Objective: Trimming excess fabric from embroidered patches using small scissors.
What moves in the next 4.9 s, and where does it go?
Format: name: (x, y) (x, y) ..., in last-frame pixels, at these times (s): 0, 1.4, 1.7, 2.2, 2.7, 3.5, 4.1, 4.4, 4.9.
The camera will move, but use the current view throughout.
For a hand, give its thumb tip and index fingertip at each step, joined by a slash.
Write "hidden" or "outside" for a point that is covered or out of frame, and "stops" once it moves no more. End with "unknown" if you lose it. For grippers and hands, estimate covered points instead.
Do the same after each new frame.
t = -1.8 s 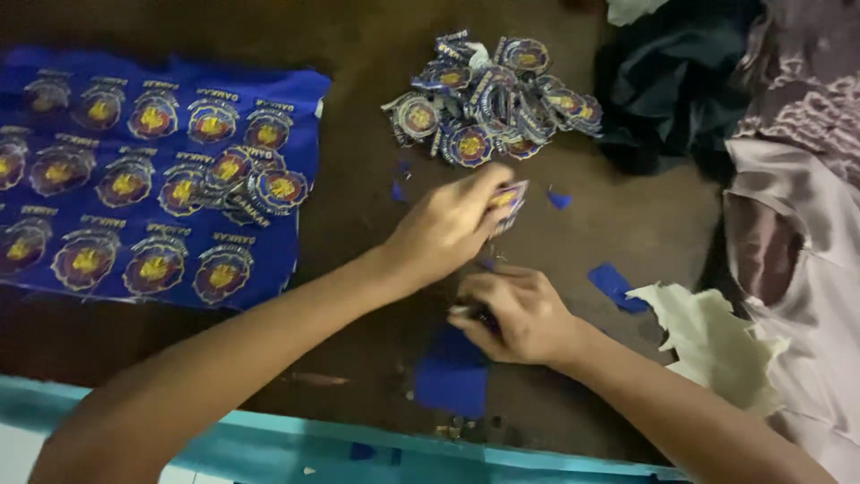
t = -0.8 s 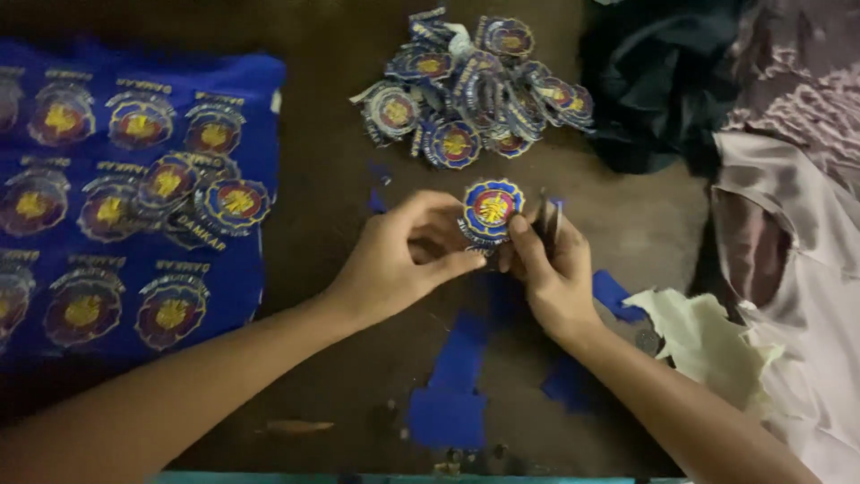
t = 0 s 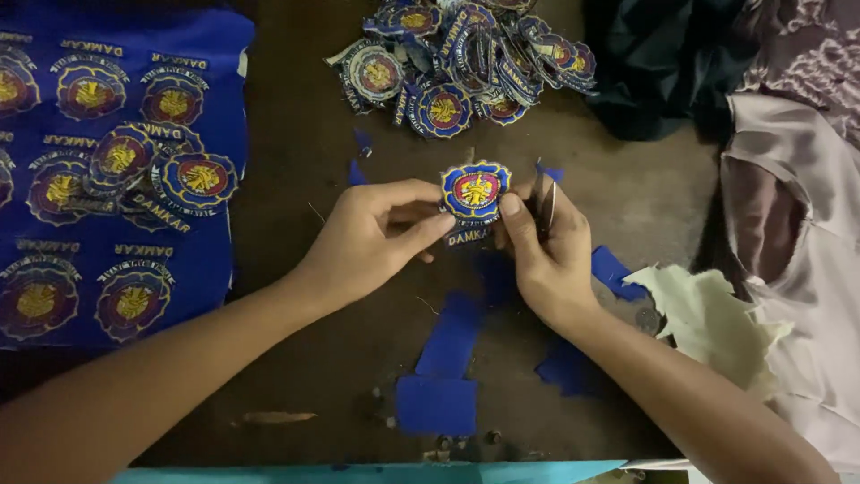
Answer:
round blue, red and gold embroidered patch: (474, 198) (462, 214) (466, 219) (468, 221) (472, 221) (473, 221) (470, 213) (470, 214) (459, 219)
small metal thread scissors: (544, 202) (485, 212) (484, 216) (483, 219) (485, 221) (489, 218) (485, 214) (474, 216) (482, 220)
left hand: (452, 219)/(464, 209) (434, 213)/(449, 199) (435, 224)/(458, 213) (437, 221)/(458, 208) (441, 226)/(460, 211) (442, 234)/(460, 211) (439, 222)/(451, 199) (437, 224)/(451, 200) (433, 216)/(449, 196)
right hand: (512, 194)/(501, 215) (484, 218)/(500, 192) (481, 222)/(499, 196) (480, 226)/(499, 197) (474, 231)/(502, 201) (480, 231)/(500, 205) (477, 226)/(497, 204) (480, 224)/(488, 212) (473, 227)/(491, 212)

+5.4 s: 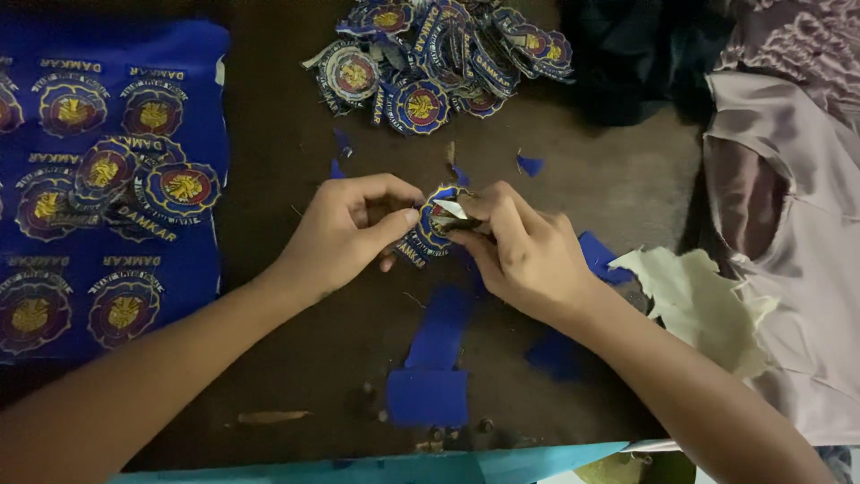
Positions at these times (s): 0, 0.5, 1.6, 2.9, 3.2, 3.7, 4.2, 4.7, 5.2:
round blue, red and gold embroidered patch: (437, 222) (431, 233) (442, 198) (422, 221) (426, 225) (421, 224) (423, 226) (420, 226) (419, 208)
small metal thread scissors: (460, 215) (452, 226) (519, 219) (457, 215) (458, 211) (457, 212) (450, 216) (445, 218) (510, 204)
right hand: (452, 226)/(474, 208) (448, 225)/(462, 227) (475, 207)/(472, 235) (452, 233)/(471, 209) (462, 231)/(474, 210) (456, 231)/(470, 206) (452, 231)/(461, 210) (457, 235)/(455, 220) (467, 214)/(467, 197)

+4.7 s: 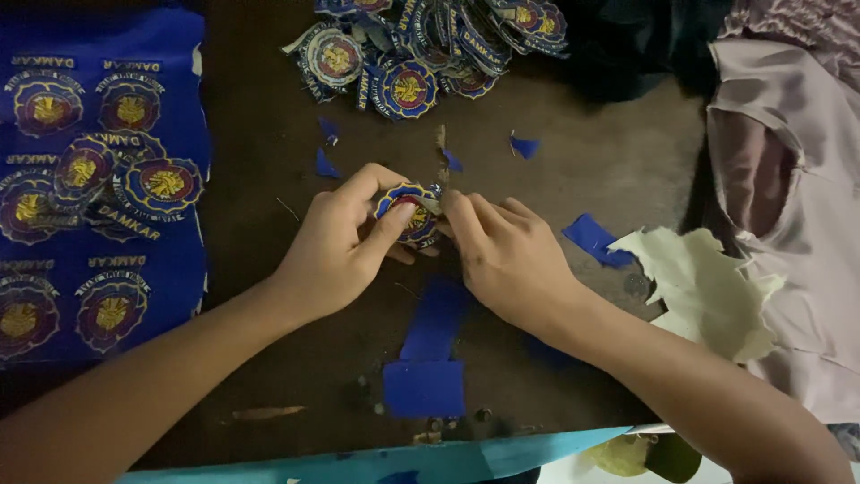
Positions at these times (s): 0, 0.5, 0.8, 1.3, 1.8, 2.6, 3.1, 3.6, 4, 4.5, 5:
round blue, red and gold embroidered patch: (410, 215) (409, 196) (424, 190) (427, 199) (381, 194) (373, 202) (370, 196) (371, 191) (373, 190) (375, 188) (371, 179)
small metal thread scissors: (437, 206) (502, 188) (507, 199) (517, 206) (455, 201) (440, 209) (436, 209) (435, 213) (440, 212) (438, 213) (454, 199)
left hand: (404, 205)/(416, 197) (409, 211)/(409, 184) (425, 217)/(411, 166) (438, 238)/(440, 220) (410, 205)/(415, 207) (408, 213)/(405, 220) (406, 215)/(406, 218) (406, 217)/(399, 234) (409, 217)/(403, 233) (409, 213)/(403, 231) (408, 211)/(399, 224)
right hand: (449, 223)/(446, 207) (457, 201)/(458, 184) (459, 199)/(465, 214) (454, 202)/(461, 214) (446, 211)/(461, 187) (446, 214)/(442, 193) (447, 212)/(441, 197) (445, 217)/(437, 199) (447, 220)/(446, 205) (441, 222)/(441, 210) (445, 210)/(454, 189)

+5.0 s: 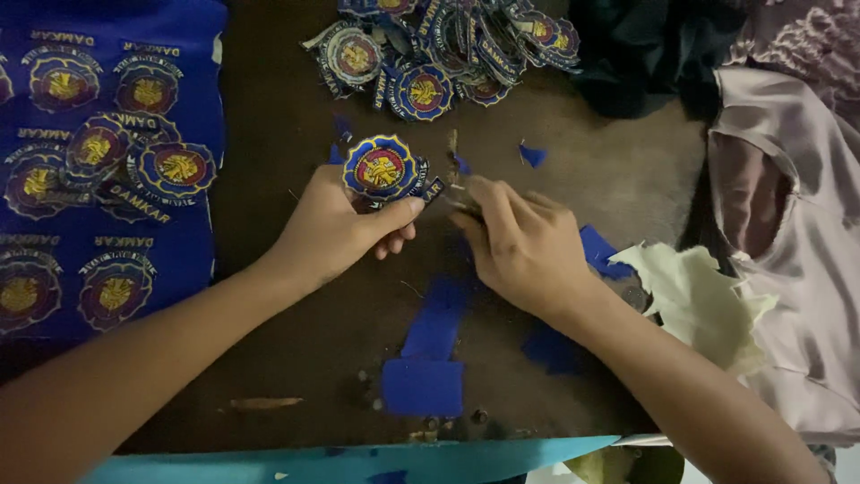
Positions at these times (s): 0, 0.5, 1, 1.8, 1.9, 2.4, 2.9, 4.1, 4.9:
small metal thread scissors: (465, 199) (458, 201) (457, 201) (452, 206) (452, 205) (452, 208) (443, 213) (450, 217) (452, 209)
left hand: (419, 208)/(409, 221) (417, 207)/(406, 226) (416, 210)/(405, 225) (419, 213)/(404, 231) (417, 211)/(402, 229) (419, 214)/(404, 232) (416, 216)/(402, 242) (422, 212)/(403, 238) (414, 211)/(396, 234)
right hand: (455, 210)/(466, 189) (457, 207)/(460, 186) (455, 207)/(461, 187) (456, 212)/(455, 192) (458, 211)/(457, 193) (461, 211)/(456, 194) (454, 221)/(447, 204) (452, 224)/(455, 213) (455, 217)/(460, 202)

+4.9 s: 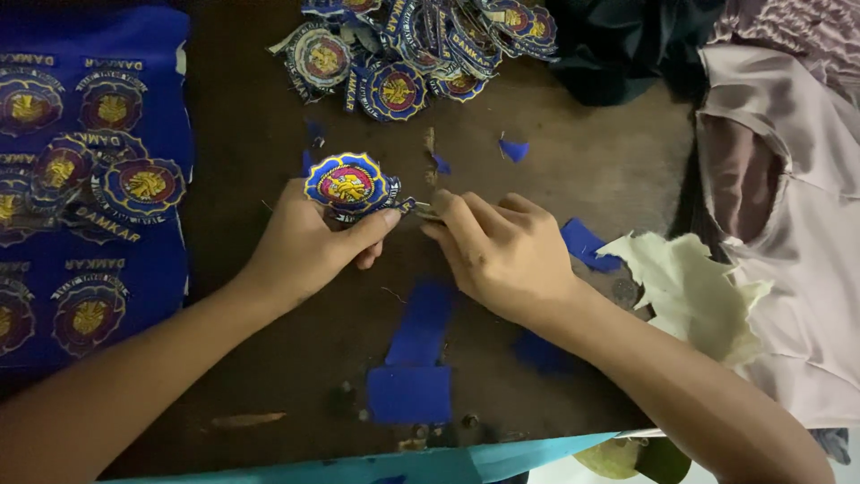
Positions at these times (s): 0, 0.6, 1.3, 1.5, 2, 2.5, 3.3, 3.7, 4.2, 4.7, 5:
round blue, red and gold embroidered patch: (351, 187) (351, 187) (356, 187) (355, 186) (357, 192) (357, 194) (355, 188) (357, 189) (392, 192) (402, 181) (404, 177)
small metal thread scissors: (429, 211) (424, 214) (422, 215) (423, 214) (422, 217) (422, 224) (423, 229) (420, 223) (488, 222) (464, 201) (433, 208)
left hand: (392, 215)/(374, 240) (393, 214)/(373, 243) (394, 216)/(377, 243) (395, 215)/(376, 238) (396, 221)/(377, 244) (394, 221)/(375, 248) (395, 219)/(374, 242) (395, 225)/(372, 248) (414, 243)/(409, 254) (400, 213)/(415, 205) (395, 205)/(407, 198)
right hand: (433, 219)/(436, 203) (432, 223)/(432, 210) (430, 223)/(428, 211) (433, 223)/(427, 210) (428, 223)/(431, 209) (423, 232)/(425, 214) (418, 236)/(439, 231) (424, 225)/(439, 229) (444, 206)/(454, 224) (442, 203)/(467, 180) (431, 229)/(447, 201)

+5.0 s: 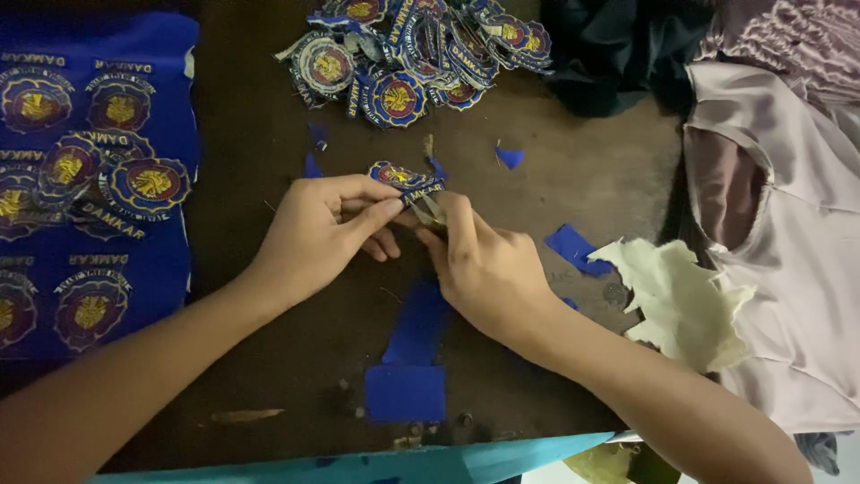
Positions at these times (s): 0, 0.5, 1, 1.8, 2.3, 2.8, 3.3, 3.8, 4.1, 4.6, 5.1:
round blue, red and gold embroidered patch: (403, 181) (404, 183) (406, 188) (404, 194) (405, 197) stops
small metal thread scissors: (430, 212) (425, 218) (423, 216) (418, 212) (415, 210) (417, 206) (416, 208) (417, 210) (415, 210) (412, 213) (417, 218)
left hand: (394, 209)/(405, 202) (395, 208)/(407, 205) (393, 211)/(409, 209) (389, 217)/(408, 212) (388, 221)/(406, 218) (391, 222)/(409, 214) (387, 220)/(403, 217) (392, 219)/(403, 216) (390, 220)/(400, 217) (391, 223)/(404, 219) (395, 226)/(407, 226)
right hand: (428, 232)/(444, 206) (423, 236)/(439, 220) (431, 229)/(437, 211) (429, 222)/(433, 204) (435, 224)/(428, 207) (441, 220)/(430, 201) (444, 222)/(430, 201) (448, 222)/(428, 198) (443, 221)/(428, 197) (443, 230)/(425, 204) (435, 229)/(419, 210)

